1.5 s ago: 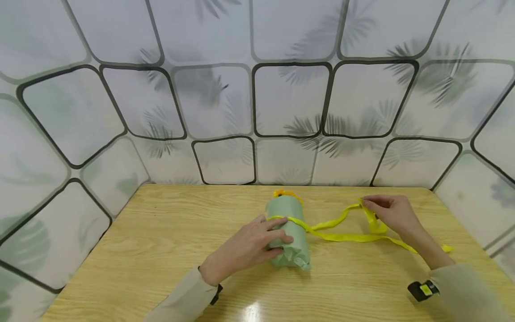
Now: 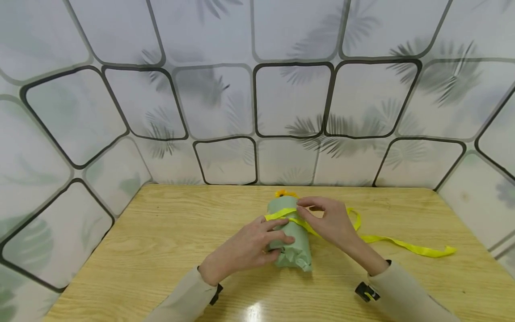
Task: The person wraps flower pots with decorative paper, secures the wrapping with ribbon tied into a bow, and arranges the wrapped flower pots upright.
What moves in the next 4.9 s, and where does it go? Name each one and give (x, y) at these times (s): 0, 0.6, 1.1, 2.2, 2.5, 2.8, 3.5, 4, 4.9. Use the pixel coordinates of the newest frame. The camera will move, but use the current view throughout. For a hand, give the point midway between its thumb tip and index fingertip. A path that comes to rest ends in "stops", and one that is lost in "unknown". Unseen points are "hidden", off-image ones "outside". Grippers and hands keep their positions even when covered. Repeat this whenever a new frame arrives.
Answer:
yellow ribbon: (304, 224) (296, 214) (296, 214) (296, 214) (294, 215) (294, 216) (288, 214) stops
left hand: (285, 247) (282, 246) (282, 245) (288, 211) (280, 211) (266, 218) (238, 223) (221, 230) (253, 207)
right hand: (297, 209) (293, 246) stops

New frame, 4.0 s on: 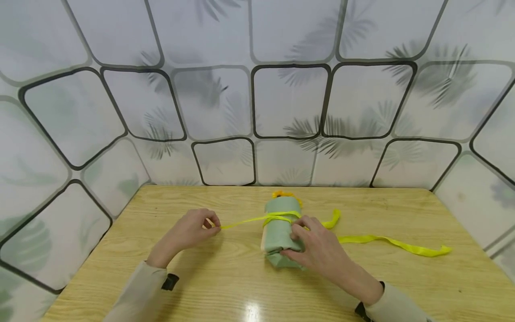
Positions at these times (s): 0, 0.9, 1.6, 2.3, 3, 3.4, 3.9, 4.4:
left hand: (220, 230) (251, 207) (275, 215) (250, 220) (222, 222) (211, 216) (209, 213) (263, 210)

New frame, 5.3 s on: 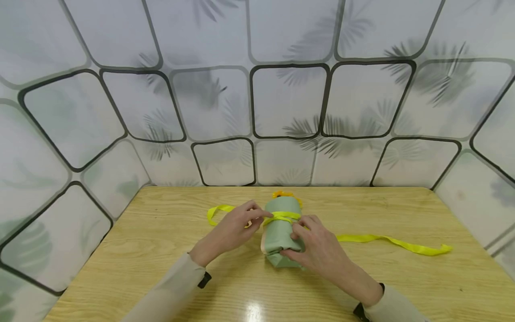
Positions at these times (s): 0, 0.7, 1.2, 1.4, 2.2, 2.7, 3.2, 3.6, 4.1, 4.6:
left hand: (267, 220) (258, 224) (258, 230) (258, 231) (256, 231) (258, 233) (262, 224) (285, 222) (281, 225) (286, 223)
right hand: (289, 248) (288, 247) (290, 247) (289, 247) (290, 247) (290, 247) (289, 249) (288, 247) (294, 230) (294, 215)

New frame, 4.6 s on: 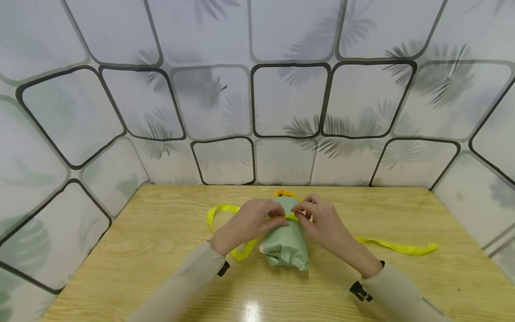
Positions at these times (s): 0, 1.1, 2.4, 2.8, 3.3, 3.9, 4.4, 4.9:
left hand: (286, 223) (285, 217) (273, 216) stops
right hand: (294, 215) (295, 217) (303, 226) (303, 222) (297, 223) (305, 231) (313, 228) (318, 232)

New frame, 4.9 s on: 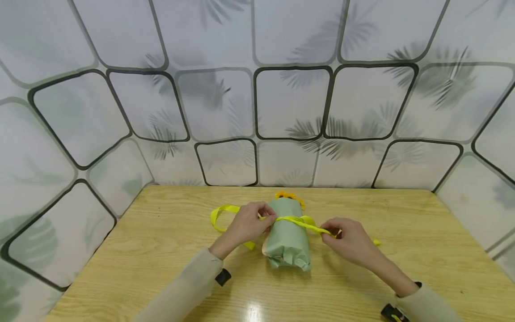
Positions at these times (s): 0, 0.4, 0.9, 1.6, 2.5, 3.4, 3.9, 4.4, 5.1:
right hand: (319, 233) (322, 229) (325, 219) (332, 214) (338, 224) (349, 230) (354, 226) (361, 216) (363, 214)

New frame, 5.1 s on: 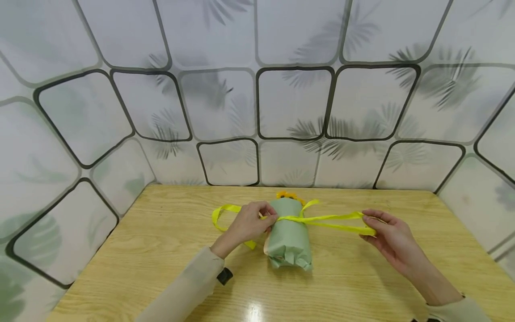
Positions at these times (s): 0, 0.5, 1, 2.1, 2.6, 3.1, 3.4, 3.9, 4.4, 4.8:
left hand: (277, 218) (277, 217) (277, 217) (277, 217) (277, 217) (277, 218) (277, 218) (275, 219) (273, 221) (267, 224)
right hand: (364, 215) (357, 220) (344, 236) (389, 227) (412, 218) (415, 229) (388, 231) (305, 225) (309, 234) (308, 235)

